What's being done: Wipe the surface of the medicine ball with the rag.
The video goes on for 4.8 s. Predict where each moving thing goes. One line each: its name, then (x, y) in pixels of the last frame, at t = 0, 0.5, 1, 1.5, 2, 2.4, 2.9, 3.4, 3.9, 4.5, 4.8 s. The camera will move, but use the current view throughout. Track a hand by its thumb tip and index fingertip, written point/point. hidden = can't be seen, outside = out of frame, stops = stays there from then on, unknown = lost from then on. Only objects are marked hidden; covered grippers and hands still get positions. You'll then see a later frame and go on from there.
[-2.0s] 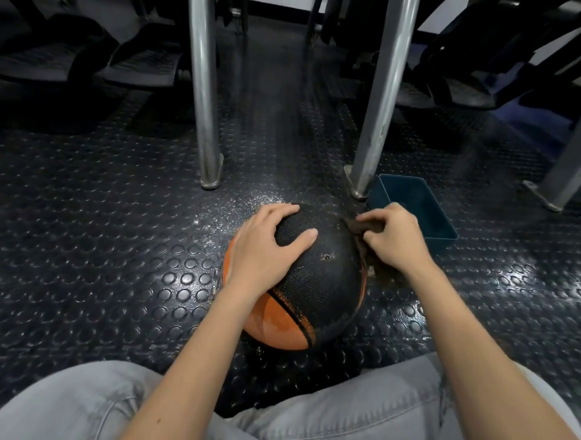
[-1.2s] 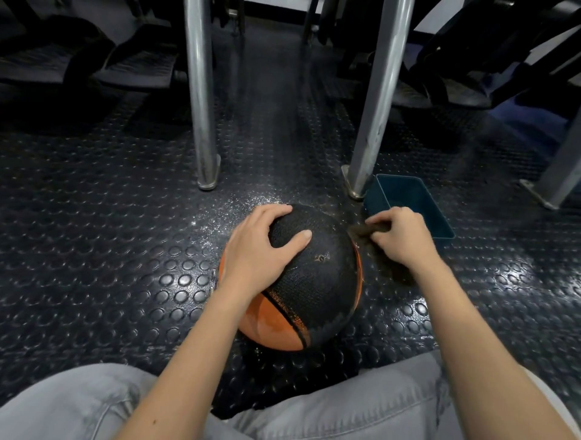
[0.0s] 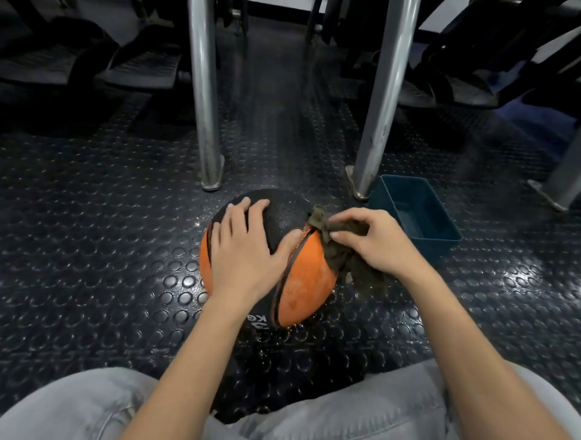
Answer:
black and orange medicine ball: (269, 259) (285, 269) (280, 267) (277, 269) (278, 266) (279, 261) stops
dark olive rag: (347, 249) (362, 245) (358, 238) (343, 224) (342, 245) (346, 244) (344, 252) (365, 244) (358, 237) (367, 247) (365, 255)
left hand: (298, 222)/(266, 195) (312, 254)/(306, 223) (303, 236)/(293, 222) (299, 238)/(288, 223) (305, 235)/(293, 220) (301, 222)/(295, 205) (308, 233)/(299, 210) (303, 226)/(296, 204) (298, 228)/(292, 206) (301, 227)/(294, 204) (304, 227)/(297, 204)
right hand: (329, 232)/(325, 219) (360, 232)/(345, 222) (357, 223)/(351, 215) (337, 214)/(336, 204) (329, 231)/(330, 222) (337, 227)/(336, 221) (338, 238)/(337, 230) (365, 234)/(363, 226) (353, 216)/(357, 206) (366, 238)/(363, 230) (368, 248)/(357, 240)

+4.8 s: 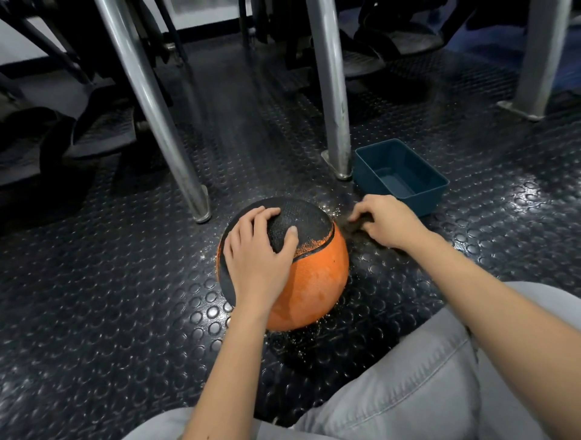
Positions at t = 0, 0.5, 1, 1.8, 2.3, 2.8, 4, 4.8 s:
dark olive rag: (360, 231) (345, 223) (352, 234) (364, 234) (354, 220) (347, 232) (363, 213) (353, 222)
right hand: (361, 224)/(348, 220) (333, 211)/(325, 197) (344, 228)/(334, 223) (364, 225)/(348, 223) (344, 206)/(335, 193) (342, 230)/(330, 221) (354, 201)/(344, 185) (343, 209)/(333, 195)

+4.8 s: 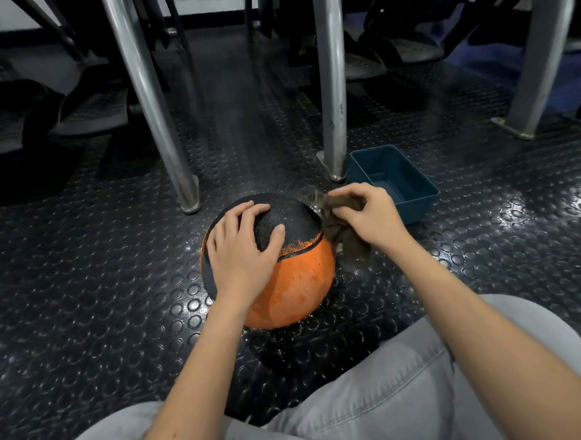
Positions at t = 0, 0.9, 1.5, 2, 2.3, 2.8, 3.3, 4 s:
dark olive rag: (343, 225) (328, 230) (338, 229) (335, 220) (336, 224) (325, 212) (318, 214) (302, 223)
left hand: (281, 225)/(268, 205) (280, 224)/(267, 206) (279, 228)/(267, 209) (279, 228)/(267, 208) (280, 226)/(267, 206) (280, 226)/(268, 207) (281, 245)/(269, 196) (305, 237)/(268, 190)
right hand: (334, 211)/(325, 196) (321, 216)/(310, 204) (330, 222)/(319, 210) (333, 213)/(323, 202) (338, 215)/(325, 203) (322, 203)/(308, 185) (333, 214)/(308, 210) (319, 213)/(293, 207)

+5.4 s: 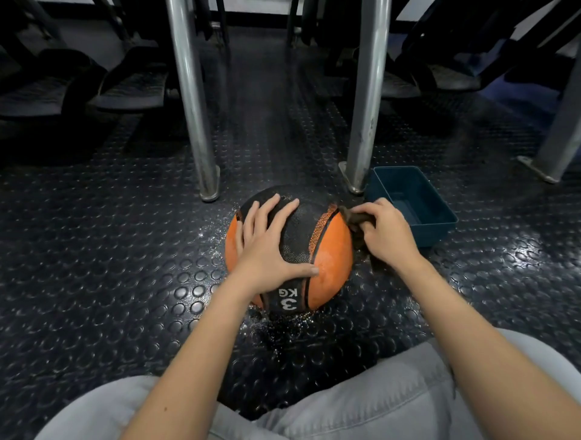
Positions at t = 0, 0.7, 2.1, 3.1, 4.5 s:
dark olive rag: (360, 229) (341, 223) (317, 225) (350, 227) (381, 226)
left hand: (324, 268)/(301, 195) (324, 265)/(296, 194) (331, 255)/(299, 191) (318, 275)/(307, 201) (320, 276)/(312, 207)
right hand: (365, 217)/(348, 207) (353, 222)/(337, 210) (330, 226)/(308, 214) (358, 231)/(335, 218) (388, 213)/(374, 196)

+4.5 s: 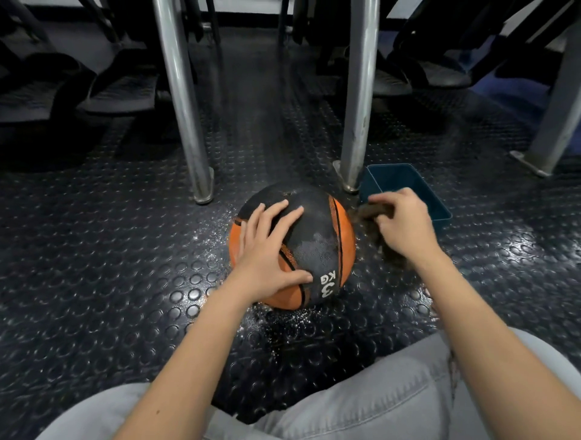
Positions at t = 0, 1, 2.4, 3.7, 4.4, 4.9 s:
black and orange medicine ball: (291, 246) (294, 269) (307, 269) (302, 271) (306, 272) (307, 272)
dark olive rag: (376, 225) (344, 210) (357, 221) (320, 228) (316, 220) (303, 221)
left hand: (315, 277)/(305, 207) (296, 230)/(288, 199) (343, 277)/(306, 204) (329, 273)/(288, 209) (334, 276)/(286, 200) (336, 275)/(281, 199)
right hand: (382, 212)/(368, 195) (355, 209)/(336, 198) (360, 208)/(342, 204) (330, 216)/(309, 222) (320, 214)/(300, 219) (307, 215)/(283, 218)

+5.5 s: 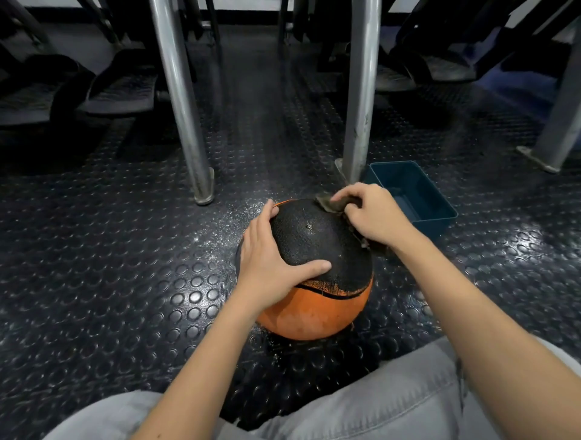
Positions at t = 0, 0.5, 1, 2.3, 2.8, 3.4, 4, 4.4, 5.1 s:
black and orange medicine ball: (305, 269) (298, 265) (294, 263) (286, 263) (292, 262) (292, 268) (294, 266) stops
dark olive rag: (343, 210) (336, 226) (326, 230) (305, 218) (328, 219) (326, 236) (331, 243) (338, 223) (340, 223)
left hand: (333, 267)/(274, 197) (312, 246)/(265, 197) (303, 240)/(271, 200) (282, 237)/(265, 201) (291, 235)/(282, 200) (313, 267)/(306, 205) (324, 264)/(305, 201) (330, 263)/(307, 199) (331, 265)/(307, 199)
right hand: (349, 202)/(328, 200) (349, 228)/(320, 228) (352, 231)/(321, 241) (323, 217)/(303, 233) (348, 216)/(319, 221) (315, 246)/(311, 242) (315, 250)/(310, 249) (327, 216)/(324, 215) (332, 220)/(326, 218)

